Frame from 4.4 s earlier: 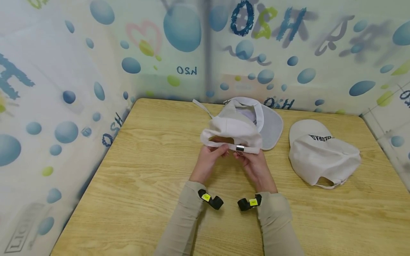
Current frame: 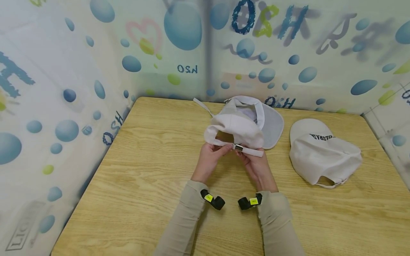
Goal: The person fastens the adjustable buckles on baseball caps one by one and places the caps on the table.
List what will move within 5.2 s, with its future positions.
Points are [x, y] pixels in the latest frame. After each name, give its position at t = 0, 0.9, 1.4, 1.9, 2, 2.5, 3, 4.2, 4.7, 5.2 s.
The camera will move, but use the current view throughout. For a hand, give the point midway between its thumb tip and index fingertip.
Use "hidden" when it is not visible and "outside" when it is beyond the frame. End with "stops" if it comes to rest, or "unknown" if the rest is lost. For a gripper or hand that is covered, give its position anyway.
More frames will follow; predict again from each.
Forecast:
white baseball cap with black lettering: [234, 129] [235, 129] [235, 129] [234, 130] [234, 130] [233, 130] [232, 130] [232, 137] stops
left hand: [228, 144] [228, 143] [229, 144] [235, 146] [235, 147] [234, 148] [231, 145] [203, 135] stops
right hand: [238, 145] [238, 145] [239, 144] [237, 145] [237, 145] [239, 144] [239, 142] [249, 140] stops

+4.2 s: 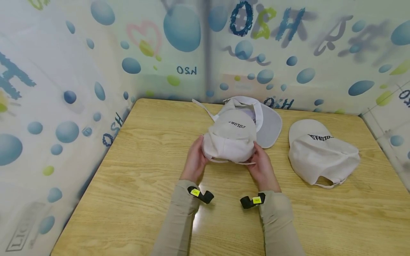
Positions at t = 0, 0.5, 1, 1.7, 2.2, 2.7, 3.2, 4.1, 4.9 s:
white baseball cap with black lettering: [231, 137] [232, 138] [230, 138] [223, 137] [202, 136] [182, 139] [169, 142] [163, 146] [162, 146]
left hand: [202, 136] [204, 136] [203, 135] [194, 133] [173, 133] [152, 134] [141, 137] [137, 138] [145, 125]
right hand: [248, 141] [247, 142] [245, 142] [239, 141] [217, 140] [195, 141] [182, 143] [178, 146] [193, 149]

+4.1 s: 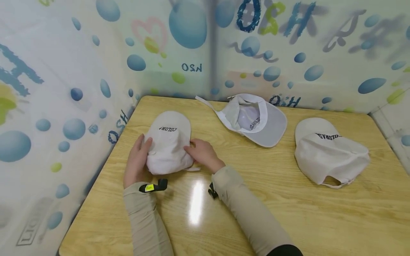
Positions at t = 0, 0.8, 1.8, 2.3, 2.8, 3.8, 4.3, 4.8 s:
white baseball cap with pale lavender lining: [252, 119] [252, 119] [252, 119] [252, 119] [252, 119] [245, 121] stops
left hand: [142, 136] [151, 123] [214, 127] [223, 133] [229, 141] stops
right hand: [183, 144] [198, 147] [233, 145] [251, 142] [252, 140] [234, 144] [259, 139] [273, 136]

